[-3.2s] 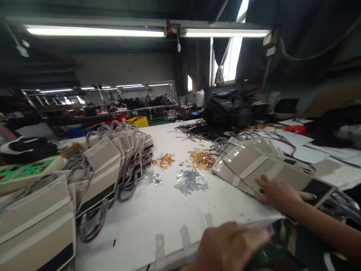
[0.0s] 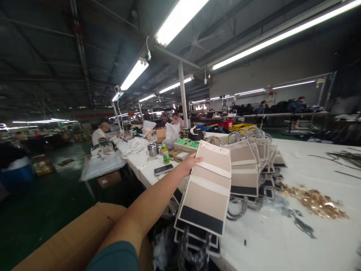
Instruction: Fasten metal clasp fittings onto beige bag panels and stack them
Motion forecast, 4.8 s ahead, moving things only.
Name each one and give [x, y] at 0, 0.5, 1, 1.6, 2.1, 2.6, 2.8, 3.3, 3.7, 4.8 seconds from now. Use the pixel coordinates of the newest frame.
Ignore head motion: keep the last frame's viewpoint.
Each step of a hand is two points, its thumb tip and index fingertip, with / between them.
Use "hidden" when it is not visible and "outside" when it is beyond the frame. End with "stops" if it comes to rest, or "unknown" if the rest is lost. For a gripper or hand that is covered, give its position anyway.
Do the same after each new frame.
beige bag panel with maroon front: [206, 188] outside outside outside outside outside outside outside outside outside
left hand: [208, 157]/[206, 156] outside outside outside outside outside outside outside outside outside

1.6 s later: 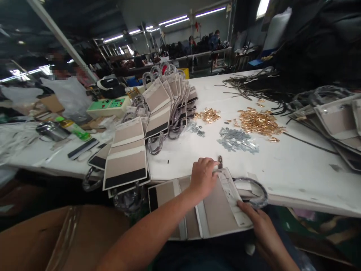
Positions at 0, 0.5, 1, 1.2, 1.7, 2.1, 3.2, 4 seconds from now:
beige bag panel with maroon front: [197, 208] [196, 206] [198, 209] [198, 209] [196, 208] [192, 197] [189, 183] [195, 207]
tape-wrapped hand tool: hidden hidden [238, 191] [236, 187] [234, 187] hidden hidden [272, 170]
left hand: [216, 175]/[220, 166] [218, 181]/[221, 175] [221, 191]/[220, 177] [223, 191]/[220, 175] [221, 191]/[219, 175] [216, 188]/[218, 174] [214, 176]/[223, 172] [220, 194]/[218, 176]
right hand: [238, 201]/[235, 209] [254, 212]/[253, 206] [229, 187]/[227, 177] [228, 185]/[226, 175] [228, 185]/[222, 173] [227, 185]/[220, 173] [250, 147]/[250, 149] [247, 151]/[249, 157]

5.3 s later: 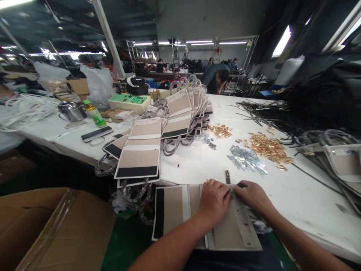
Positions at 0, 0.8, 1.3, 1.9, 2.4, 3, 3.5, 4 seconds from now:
beige bag panel with maroon front: [202, 217] [202, 216] [204, 217] [205, 219] [207, 220] [206, 221] [208, 222] [208, 223]
tape-wrapped hand tool: [248, 197] [257, 196] [250, 183] [238, 185] [242, 180] [245, 182] [235, 183] [241, 181]
left hand: [231, 195]/[231, 191] [230, 193]/[233, 192] [231, 191]/[232, 193] [228, 188]/[224, 184] [233, 189]/[223, 189] [232, 188]/[223, 189] [229, 188]/[224, 190] [229, 187]/[224, 190]
right hand: [236, 187]/[237, 194] [238, 179]/[241, 185] [259, 164]/[262, 174] [234, 173]/[238, 187] [241, 165]/[249, 181] [237, 170]/[244, 184] [225, 176]/[231, 189] [235, 170]/[243, 183]

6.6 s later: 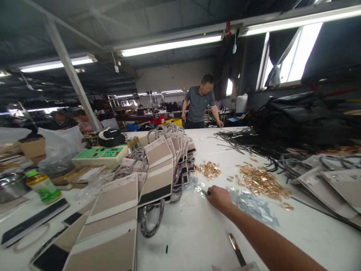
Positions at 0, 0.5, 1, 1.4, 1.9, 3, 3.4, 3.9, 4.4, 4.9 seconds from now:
tape-wrapped hand tool: [210, 193] [218, 190] outside outside outside outside outside outside outside outside
oblong silver backing plate: hidden hidden [250, 270] outside outside outside outside outside stops
small silver clasp washer: hidden [214, 195] [271, 270] outside outside outside outside outside outside outside
right hand: [206, 195]/[210, 195] [217, 193]/[216, 194] [274, 270]/outside outside outside outside outside outside [307, 264]/outside outside

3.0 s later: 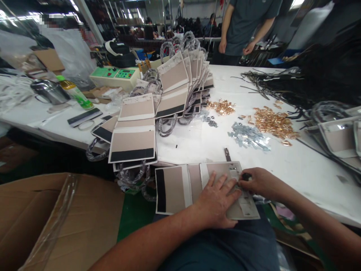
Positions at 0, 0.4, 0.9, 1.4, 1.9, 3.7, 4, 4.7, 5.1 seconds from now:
beige bag panel with maroon front: [203, 190] [204, 191] [204, 190] [203, 191] [204, 190] [196, 187] [227, 197] [266, 255] [245, 228]
tape-wrapped hand tool: [249, 181] [250, 180] [261, 177] [260, 179] [252, 181] hidden hidden hidden hidden
left hand: [239, 223]/[241, 190] [240, 222]/[241, 190] [239, 221]/[242, 190] [237, 221]/[242, 191] [237, 220]/[241, 191] [239, 218]/[244, 198] [222, 167]/[221, 155] [239, 213]/[223, 162] [205, 171]/[209, 159]
right hand: [240, 183]/[242, 186] [240, 183]/[242, 185] [242, 174]/[249, 179] [276, 157]/[280, 172] [249, 165]/[255, 182] unknown

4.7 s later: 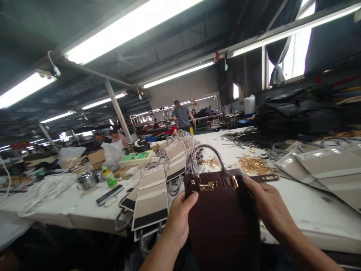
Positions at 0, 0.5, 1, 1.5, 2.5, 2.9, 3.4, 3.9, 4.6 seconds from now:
beige bag panel with maroon front: [222, 218] [222, 220] [222, 215] [226, 219] [228, 216] [227, 212] [226, 208] stops
tape-wrapped hand tool: hidden hidden hidden [260, 226] [244, 189] [240, 178] [216, 184] stops
left hand: [199, 193]/[200, 187] [192, 189]/[198, 189] [194, 188]/[201, 187] [204, 196]/[210, 203] [221, 209]/[217, 200] [221, 207]/[218, 199] [221, 205]/[217, 200] [220, 206]/[216, 202] [222, 205]/[214, 202]
right hand: [242, 177]/[259, 199] [240, 182]/[244, 200] [238, 182]/[245, 198] [238, 195]/[247, 212] [238, 196]/[247, 211] [237, 159]/[242, 168] [212, 169]/[216, 176] [209, 170]/[215, 177] [209, 170]/[214, 178]

